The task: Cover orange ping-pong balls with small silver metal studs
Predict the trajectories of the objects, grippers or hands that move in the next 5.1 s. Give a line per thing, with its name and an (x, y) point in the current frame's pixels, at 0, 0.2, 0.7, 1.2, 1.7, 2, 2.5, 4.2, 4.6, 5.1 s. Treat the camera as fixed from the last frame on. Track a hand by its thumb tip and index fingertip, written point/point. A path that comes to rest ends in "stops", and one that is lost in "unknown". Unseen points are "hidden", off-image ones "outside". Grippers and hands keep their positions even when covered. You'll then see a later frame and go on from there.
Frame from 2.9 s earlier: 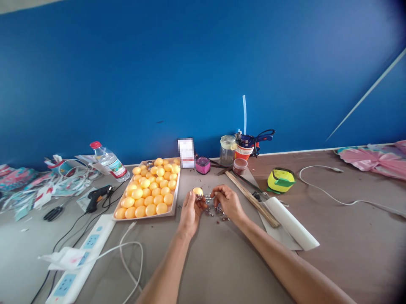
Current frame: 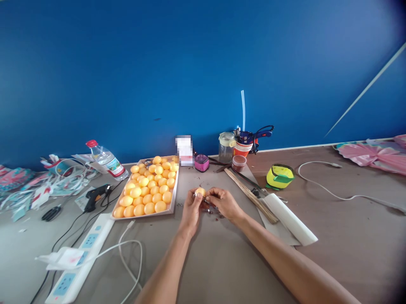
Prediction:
left hand: (201, 194)/(201, 191) (203, 195)/(201, 191) (204, 195)/(202, 192) (192, 189)/(198, 189) (198, 191)/(203, 191) stops
right hand: (207, 198)/(206, 199) (207, 198)/(207, 199) (206, 197)/(211, 198) (211, 198)/(210, 196) (214, 194)/(211, 197) (212, 192)/(208, 191) (208, 195)/(207, 196) (209, 192)/(212, 193) (213, 199)/(212, 194) (216, 196)/(212, 196)

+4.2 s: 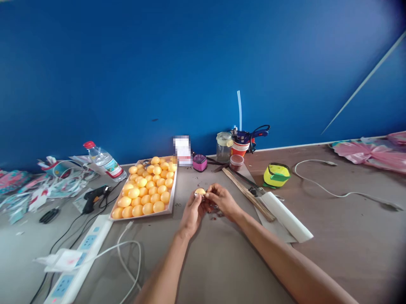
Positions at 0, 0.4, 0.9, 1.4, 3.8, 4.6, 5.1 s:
right hand: (207, 191)/(210, 192) (212, 199)/(210, 194) (215, 195)/(210, 195) (211, 189)/(210, 191) (209, 188)/(209, 194) (217, 191)/(215, 194) (218, 196)/(217, 197)

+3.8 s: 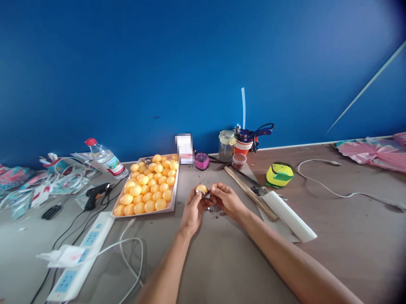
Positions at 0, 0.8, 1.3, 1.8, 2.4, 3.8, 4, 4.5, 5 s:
left hand: (202, 192)/(204, 187) (200, 191)/(201, 189) (199, 190)/(201, 189) (199, 190)/(201, 189) (203, 191)/(204, 189) (195, 188)/(200, 189) stops
right hand: (211, 187)/(212, 192) (220, 190)/(218, 192) (220, 195)/(219, 196) (217, 184)/(217, 186) (207, 193)/(208, 193) (217, 192)/(216, 188) (219, 193)/(217, 195) (215, 194)/(215, 197) (210, 199)/(212, 196)

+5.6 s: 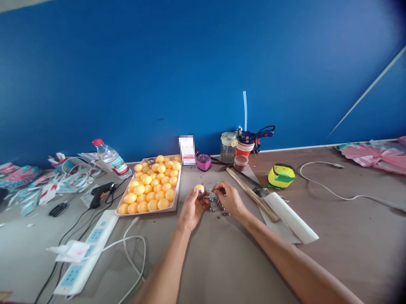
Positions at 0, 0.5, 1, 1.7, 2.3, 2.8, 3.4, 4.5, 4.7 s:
left hand: (198, 188)/(203, 190) (200, 189)/(205, 191) (204, 191)/(207, 190) (206, 195)/(206, 191) (197, 188)/(204, 191) (198, 189)/(204, 191) (199, 189)/(204, 191) (203, 190)/(210, 191) (204, 191)/(209, 191)
right hand: (216, 191)/(215, 192) (210, 191)/(211, 191) (210, 194)/(210, 195) (210, 197)/(211, 196) (216, 196)/(214, 192) (218, 191)/(216, 194) (218, 194)/(216, 195) (210, 192)/(211, 194) (210, 192)/(211, 194)

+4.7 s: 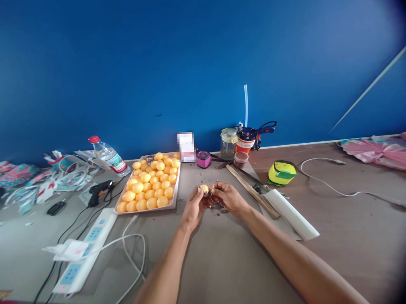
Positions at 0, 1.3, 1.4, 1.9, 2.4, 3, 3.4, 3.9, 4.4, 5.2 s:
left hand: (203, 189)/(209, 189) (203, 190)/(206, 193) (203, 190)/(207, 192) (197, 186)/(203, 187) (194, 185)/(201, 186) (196, 185)/(202, 187) (199, 186)/(204, 188) (202, 187)/(205, 187) (203, 189)/(205, 187) (206, 191)/(206, 188)
right hand: (210, 190)/(211, 192) (216, 195)/(215, 198) (216, 194)/(216, 197) (216, 196)/(216, 199) (218, 197)/(217, 199) (215, 185)/(216, 186) (212, 190)/(210, 188) (209, 191)/(211, 192) (209, 191)/(209, 193) (212, 187)/(215, 190)

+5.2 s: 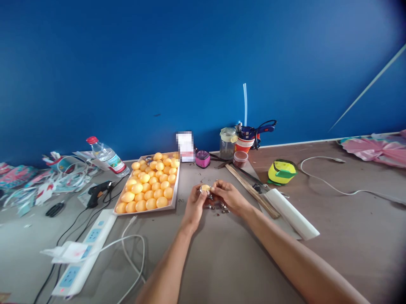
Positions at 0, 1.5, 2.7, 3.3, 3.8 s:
right hand: (211, 187)/(214, 190) (217, 194)/(215, 196) (210, 191)/(211, 192) (210, 193)/(210, 193) (215, 183)/(216, 188)

